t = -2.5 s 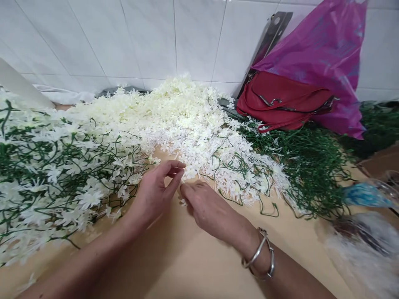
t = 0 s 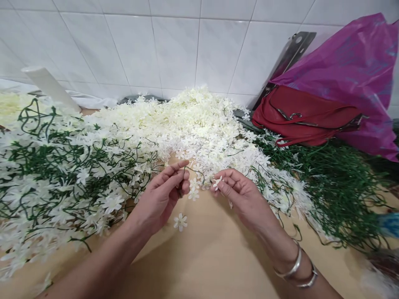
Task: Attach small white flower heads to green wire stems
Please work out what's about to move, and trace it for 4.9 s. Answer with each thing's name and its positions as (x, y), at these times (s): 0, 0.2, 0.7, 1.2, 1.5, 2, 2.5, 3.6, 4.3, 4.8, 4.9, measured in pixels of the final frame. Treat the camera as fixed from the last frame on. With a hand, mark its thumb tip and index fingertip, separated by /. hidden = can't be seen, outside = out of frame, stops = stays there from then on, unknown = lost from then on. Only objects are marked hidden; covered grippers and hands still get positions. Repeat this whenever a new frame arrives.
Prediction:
green branched wire stem: (196, 172) (193, 182) (194, 217) (188, 221) (191, 223) (194, 227) (193, 225) (163, 182) (174, 219) stops
small white flower head: (216, 183) (213, 186) (205, 201) (214, 196) (210, 195) (207, 197) (203, 197) (162, 155) (191, 239) stops
small white flower head: (180, 222) (180, 222) (180, 222) (180, 222) (180, 222) (180, 222) (180, 222) (177, 223) (207, 186) (198, 196) (196, 192)
left hand: (185, 172)/(187, 164) (183, 180)/(184, 180) (202, 193)/(199, 190) (202, 192)/(197, 196) (202, 192)/(197, 198) (205, 197)/(200, 199) (204, 196)/(199, 201) (159, 159)/(158, 162) (192, 203)/(195, 198) (197, 195)/(198, 183) (195, 192)/(196, 185)
right hand: (215, 182)/(215, 180) (212, 185)/(212, 186) (203, 197)/(204, 199) (211, 196)/(211, 195) (207, 197)/(210, 194) (203, 199)/(209, 196) (199, 196)/(207, 199) (180, 223)/(180, 221) (207, 185)/(209, 183) (199, 193)/(200, 197) (205, 189)/(204, 195)

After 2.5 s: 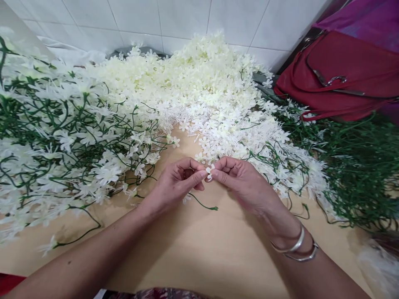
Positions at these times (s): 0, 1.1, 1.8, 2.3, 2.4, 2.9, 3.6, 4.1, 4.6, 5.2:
green branched wire stem: (197, 199) (163, 155) (179, 191) stops
small white flower head: (209, 172) (163, 119) (194, 211) stops
small white flower head: (186, 198) (182, 198) (218, 160) (207, 170) (205, 166) (201, 164) (194, 153) (194, 152) (193, 151) (191, 150)
left hand: (214, 172)/(205, 176) (160, 122)/(158, 127) (198, 178)/(201, 173) (204, 170)/(206, 158) (201, 166)/(202, 159) (202, 167)/(199, 165) (198, 156)/(195, 160) (196, 156)/(195, 160) (197, 155)/(194, 158) (195, 153)/(194, 154)
right hand: (208, 171)/(215, 174) (183, 197)/(184, 195) (217, 159)/(218, 157) (207, 168)/(207, 173) (214, 163)/(212, 170) (261, 136)/(254, 132) (295, 120)/(288, 123) (250, 134)/(248, 140) (243, 136)/(241, 139) (238, 144)/(237, 148)

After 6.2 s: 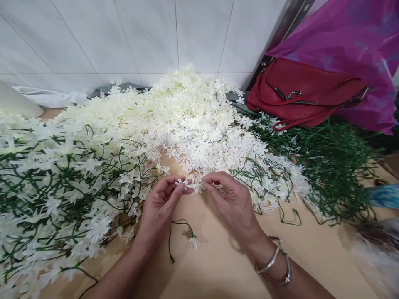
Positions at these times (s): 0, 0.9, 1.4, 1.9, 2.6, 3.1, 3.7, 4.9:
green branched wire stem: (175, 223) (175, 223) (175, 223) (173, 224) (183, 233) (185, 232) (186, 233) (185, 238)
small white flower head: (194, 242) (194, 242) (194, 242) (194, 242) (193, 246) (203, 232) (207, 232) (202, 237)
small white flower head: (183, 184) (195, 191) (199, 183) (207, 184) (197, 195) (197, 203) (201, 200) (195, 202)
left hand: (188, 183)/(184, 181) (194, 196)/(198, 188) (195, 196)/(193, 180) (173, 259)/(168, 275) (192, 208)/(192, 204) (193, 207)/(191, 207) (192, 208)/(193, 207) (190, 207)/(191, 210)
right hand: (205, 183)/(201, 182) (201, 192)/(203, 194) (201, 185)/(204, 191) (205, 184)/(208, 182) (201, 194)/(204, 194) (199, 204)/(207, 200) (201, 201)/(204, 194) (195, 200)/(200, 197)

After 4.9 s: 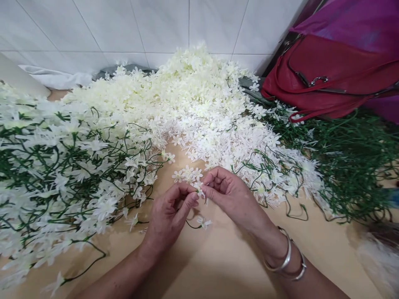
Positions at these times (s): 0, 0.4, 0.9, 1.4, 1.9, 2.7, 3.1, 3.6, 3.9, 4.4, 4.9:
small white flower head: (205, 223) (207, 219) (207, 217) (207, 218) (205, 214) (205, 223) hidden hidden hidden hidden hidden
small white flower head: hidden hidden hidden hidden hidden hidden (189, 189) (192, 187) (198, 178) (192, 174) (199, 180)
thin white stamen pin: hidden hidden hidden hidden hidden (206, 202) (206, 202) (206, 202) (206, 202) (205, 197) (202, 185)
left hand: (195, 195)/(195, 197) (194, 194)/(194, 198) (193, 192)/(192, 197) (194, 193)/(193, 197) (192, 191)/(193, 194) (192, 193)/(193, 196) (108, 181)/(98, 164) (188, 192)/(199, 178) (198, 182)/(204, 174) (190, 179)/(190, 173) (197, 183)/(196, 179)
right hand: (200, 188)/(205, 185) (198, 187)/(203, 186) (198, 187)/(204, 188) (195, 190)/(203, 190) (196, 187)/(198, 183) (195, 189)/(196, 187) (218, 167)/(215, 169) (199, 178)/(194, 180) (205, 181)/(203, 188) (213, 193)/(211, 202) (205, 187)/(205, 191)

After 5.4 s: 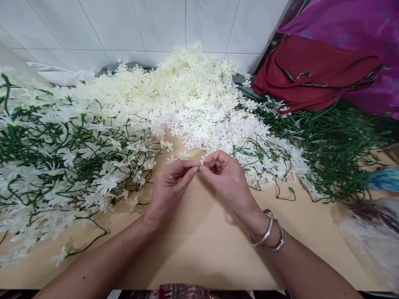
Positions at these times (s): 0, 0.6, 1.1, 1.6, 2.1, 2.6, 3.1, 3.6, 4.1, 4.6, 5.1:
small white flower head: (199, 166) (198, 162) (203, 158) (276, 125) (272, 124) (265, 126) (223, 144) (217, 147) (215, 149) (218, 147) (220, 148)
green branched wire stem: hidden hidden hidden hidden (226, 148) (216, 138) (176, 148) (183, 177) (192, 187) stops
left hand: (198, 169)/(199, 166) (184, 161)/(187, 157) (195, 173)/(196, 156) (235, 156)/(223, 126) (220, 156)/(221, 142) (219, 125)/(218, 127) (172, 129)/(177, 125) (185, 144)/(189, 146) (191, 158)/(195, 152) (201, 171)/(203, 168) (199, 150)/(198, 151)
right hand: (199, 167)/(203, 163) (199, 162)/(199, 165) (206, 160)/(207, 165) (275, 127)/(277, 130) (275, 127)/(276, 130) (268, 127)/(269, 131) (220, 146)/(222, 146) (212, 150)/(217, 149) (210, 151)/(215, 151) (214, 150)/(218, 149) (216, 148)/(218, 148)

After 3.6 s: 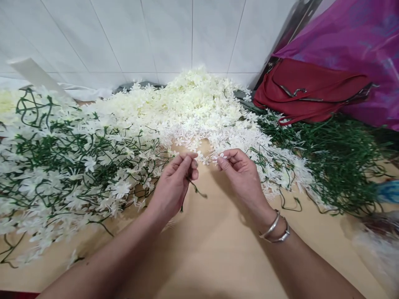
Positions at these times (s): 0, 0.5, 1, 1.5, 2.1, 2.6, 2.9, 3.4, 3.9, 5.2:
small white flower head: (221, 156) (219, 158) (222, 156) (224, 157) (225, 157) (213, 165) (211, 167) (206, 171) stops
green branched wire stem: (191, 183) (198, 192) (198, 192) (198, 192) (200, 187) (189, 188) (191, 185) (192, 188) stops
left hand: (192, 153)/(196, 155) (197, 165)/(201, 160) (206, 178)/(208, 176) (203, 159)/(203, 159) (206, 173)/(205, 175) (203, 168)/(206, 166) (205, 170)/(206, 171) (204, 172)/(204, 177) (207, 171)/(206, 172) (203, 169)/(204, 173)
right hand: (217, 159)/(221, 158) (215, 160)/(219, 160) (218, 159)/(222, 158) (220, 157)/(222, 157) (220, 156)/(223, 155) (213, 164)/(214, 161) (209, 166)/(212, 166) (203, 170)/(208, 171) (204, 170)/(209, 168) (206, 168)/(207, 166)

